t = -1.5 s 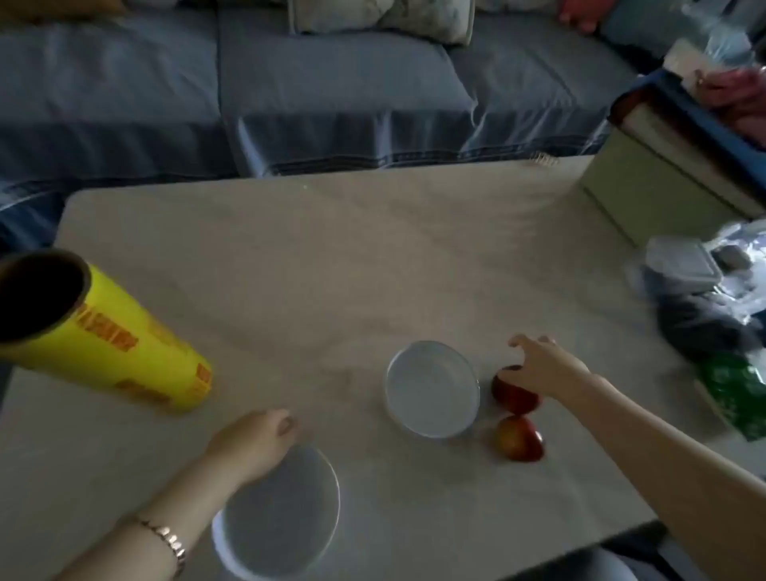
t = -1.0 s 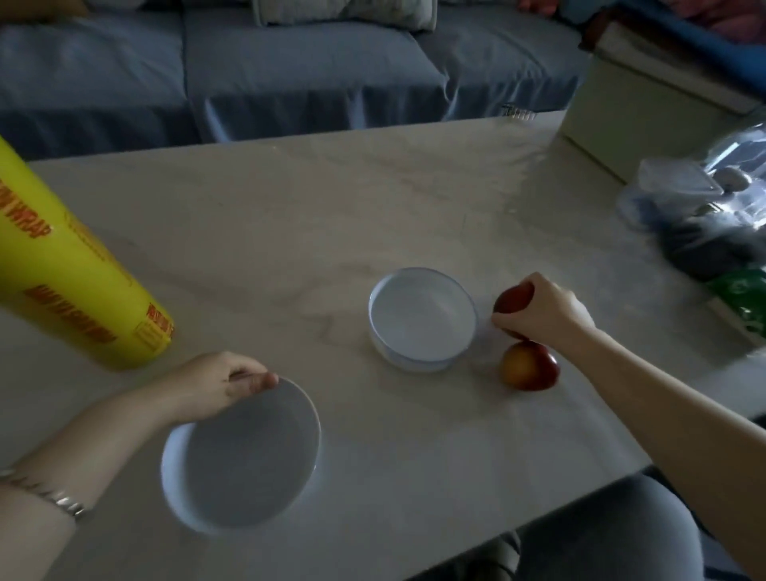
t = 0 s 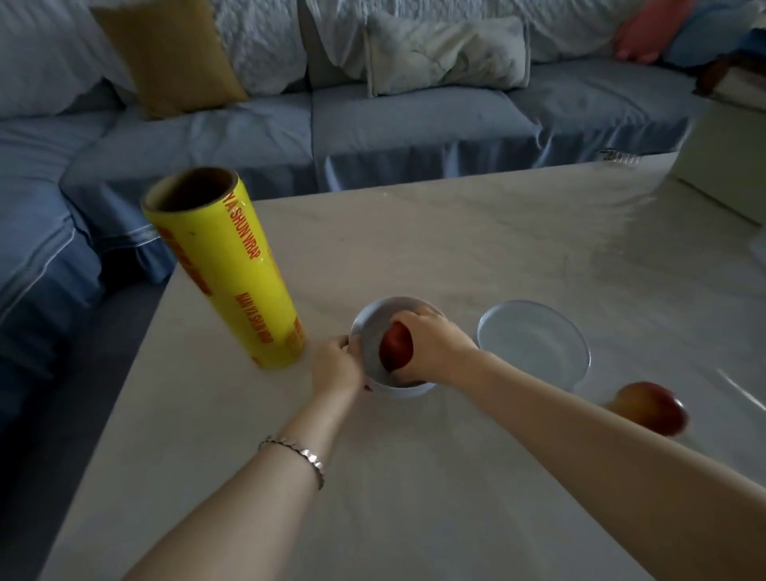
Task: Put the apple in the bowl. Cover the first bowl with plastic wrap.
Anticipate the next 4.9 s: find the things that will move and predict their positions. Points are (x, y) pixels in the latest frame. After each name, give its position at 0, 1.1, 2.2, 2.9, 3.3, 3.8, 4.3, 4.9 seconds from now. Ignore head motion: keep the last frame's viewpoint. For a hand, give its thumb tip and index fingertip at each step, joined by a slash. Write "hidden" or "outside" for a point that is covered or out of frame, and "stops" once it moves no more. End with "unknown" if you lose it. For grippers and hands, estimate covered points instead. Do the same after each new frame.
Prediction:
red and yellow apple: (649, 409) (546, 336) hidden (555, 337) stops
bluish-white bowl: (534, 345) (524, 349) (572, 346) stops
yellow plastic wrap roll: (231, 271) (231, 271) (231, 271) (240, 313) (331, 406) (414, 421) (400, 441) (395, 448)
left hand: (356, 330)/(365, 356) (502, 362)/(490, 343) (363, 338)/(358, 306) (267, 296)/(194, 259) (378, 407)/(312, 323) (455, 446)/(405, 316) (451, 474)/(392, 324) (444, 480)/(392, 341)
right hand: (389, 371)/(390, 323) (528, 341)/(530, 316) (488, 319)/(484, 298) (373, 332)/(373, 327) (282, 331)/(346, 265) (473, 314)/(464, 289) (490, 318)/(477, 325) (484, 328)/(473, 348)

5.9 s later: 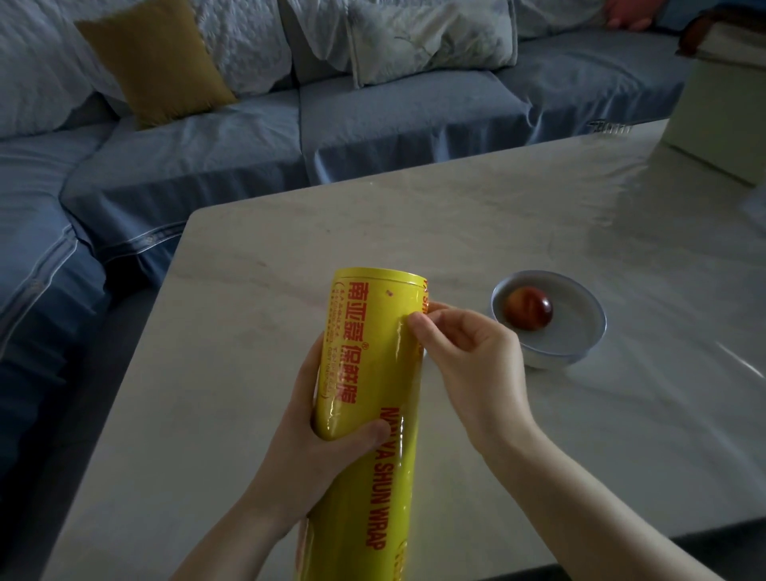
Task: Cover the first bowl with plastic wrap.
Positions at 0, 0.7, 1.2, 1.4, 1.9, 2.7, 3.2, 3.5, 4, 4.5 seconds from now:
yellow plastic wrap roll: (365, 425) (352, 433) (345, 431) (342, 431) (331, 413) (371, 378) (356, 334) (350, 329) (358, 312) (406, 296)
left hand: (390, 438)/(339, 327) (389, 450)/(335, 321) (384, 439)/(330, 329) (395, 439)/(331, 327) (393, 402)/(311, 293) (407, 378)/(368, 302) (388, 344)/(331, 268) (376, 334)/(320, 267) (366, 290)/(340, 273) (396, 297)/(388, 262)
right hand: (406, 314)/(409, 326) (435, 316)/(426, 327) (447, 317)/(438, 320) (436, 309)/(435, 330) (386, 383)/(410, 369) (405, 354)/(434, 340) (397, 357)/(412, 369) (387, 360)/(393, 385) (416, 313)/(384, 323) (456, 315)/(430, 321)

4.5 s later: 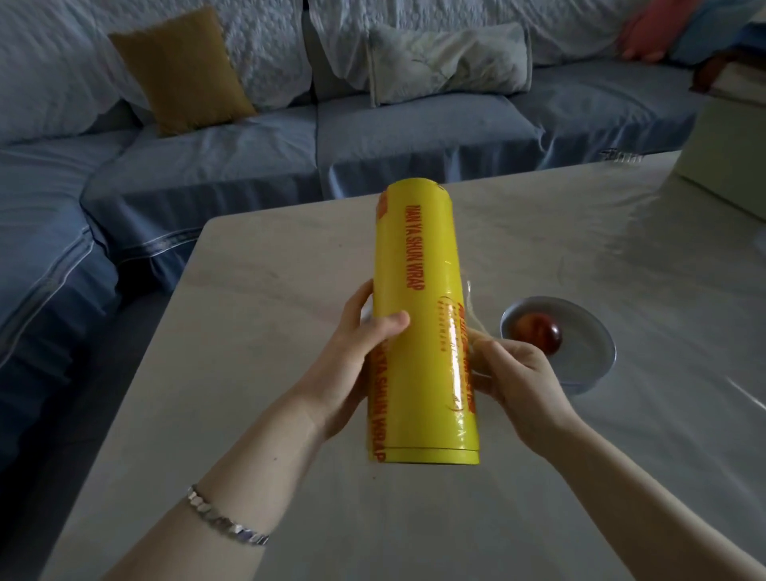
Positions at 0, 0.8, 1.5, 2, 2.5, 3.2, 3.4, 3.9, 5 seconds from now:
yellow plastic wrap roll: (420, 321) (380, 304) (364, 313) (362, 315) (348, 365) (357, 364) (356, 364) (351, 367) (309, 379)
clear plastic wrap sheet: hidden (444, 334) (411, 353) (404, 352) (394, 407) (399, 409) (399, 406) (398, 407) (386, 407)
left hand: (410, 320)/(402, 284) (406, 320)/(370, 242) (391, 325)/(361, 253) (386, 323)/(356, 253) (367, 391)/(356, 297) (369, 393)/(366, 301) (370, 388)/(364, 300) (373, 382)/(354, 298) (339, 373)/(282, 311)
right hand: (467, 341)/(442, 346) (499, 338)/(494, 359) (435, 370)/(430, 395) (435, 332)/(424, 353) (424, 401)/(425, 393) (418, 329)/(419, 339) (435, 343)/(437, 345) (427, 370)/(417, 367) (440, 380)/(434, 408)

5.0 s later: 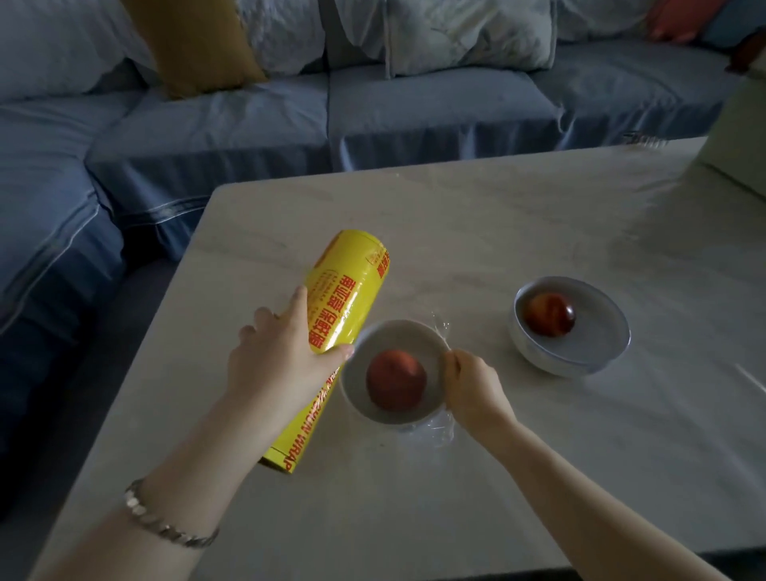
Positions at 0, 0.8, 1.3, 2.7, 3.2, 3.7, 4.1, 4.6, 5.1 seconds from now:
yellow plastic wrap roll: (322, 345) (308, 357) (291, 406) (300, 407) (292, 408) stops
clear plastic wrap sheet: (396, 377) (401, 385) (412, 378) (408, 382) (402, 378) (409, 378) (400, 375) (399, 368) (391, 369)
left hand: (353, 341)/(296, 276) (334, 337)/(324, 327) (319, 377)/(280, 366) (334, 347)/(264, 320) (326, 341)/(261, 322) (322, 344)/(261, 321) (319, 342)/(259, 324) stops
right hand: (451, 354)/(444, 380) (452, 356)/(453, 379) (470, 329)/(474, 352) (334, 332)/(349, 332) (339, 307)/(346, 315) (391, 279)/(363, 280) (318, 361)/(328, 349) (338, 337)/(353, 338) (367, 318)/(334, 324)

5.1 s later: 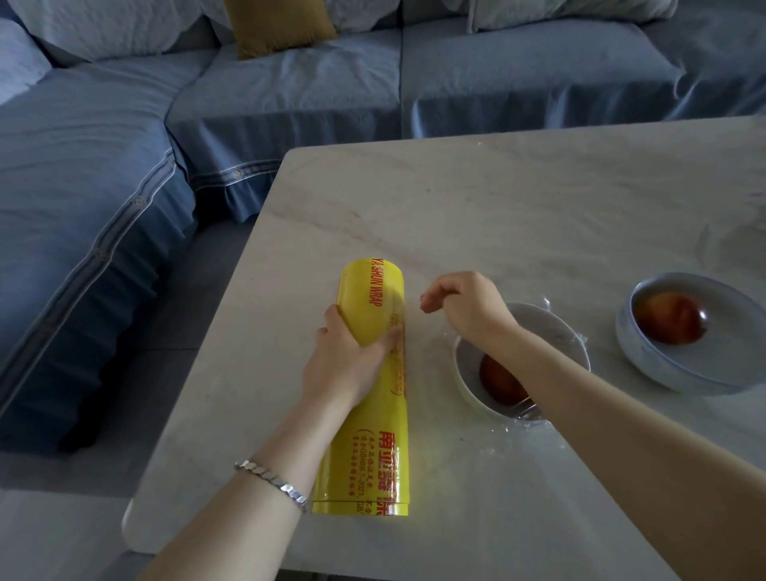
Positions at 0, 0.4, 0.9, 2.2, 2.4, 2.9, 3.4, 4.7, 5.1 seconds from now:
yellow plastic wrap roll: (365, 386) (365, 384) (366, 384) (365, 384) (362, 383) (365, 385) (367, 351) stops
clear plastic wrap sheet: (497, 371) (497, 371) (516, 369) (519, 371) (521, 371) (529, 377) (529, 371) (523, 372) (516, 372)
left hand: (398, 323)/(337, 302) (390, 315)/(339, 304) (388, 316)/(339, 305) (388, 316)/(343, 308) (388, 319)/(349, 311) (405, 370)/(355, 348) (398, 327)/(356, 316) (383, 326)/(345, 315) (384, 326)/(347, 315)
right hand: (455, 302)/(420, 306) (414, 356)/(410, 336) (403, 356)/(432, 366) (408, 378)/(432, 394) (420, 374)/(397, 374) (393, 441)/(412, 441) (395, 398)/(430, 401) (396, 375)/(385, 378) (391, 390)/(421, 394)

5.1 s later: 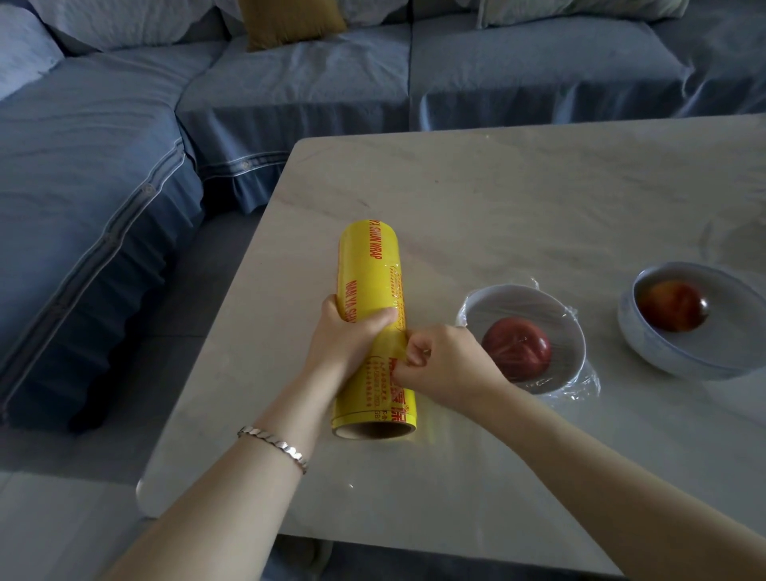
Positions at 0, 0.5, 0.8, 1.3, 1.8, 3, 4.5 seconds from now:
yellow plastic wrap roll: (371, 328) (371, 328) (370, 329) (374, 329) (373, 330) (331, 197) (334, 197)
clear plastic wrap sheet: (521, 344) (519, 343) (521, 345) (525, 341) (526, 323) (512, 348) (526, 387)
left hand: (392, 307)/(355, 297) (391, 305)/(354, 296) (390, 306)/(353, 297) (393, 307)/(355, 299) (392, 306)/(355, 298) (378, 237)/(293, 199) (486, 315)/(483, 317)
right hand: (398, 367)/(428, 370) (425, 367)/(434, 381) (453, 383)/(465, 396) (456, 394)/(425, 396) (435, 388)/(475, 355) (571, 323)/(564, 345) (527, 304)/(523, 314)

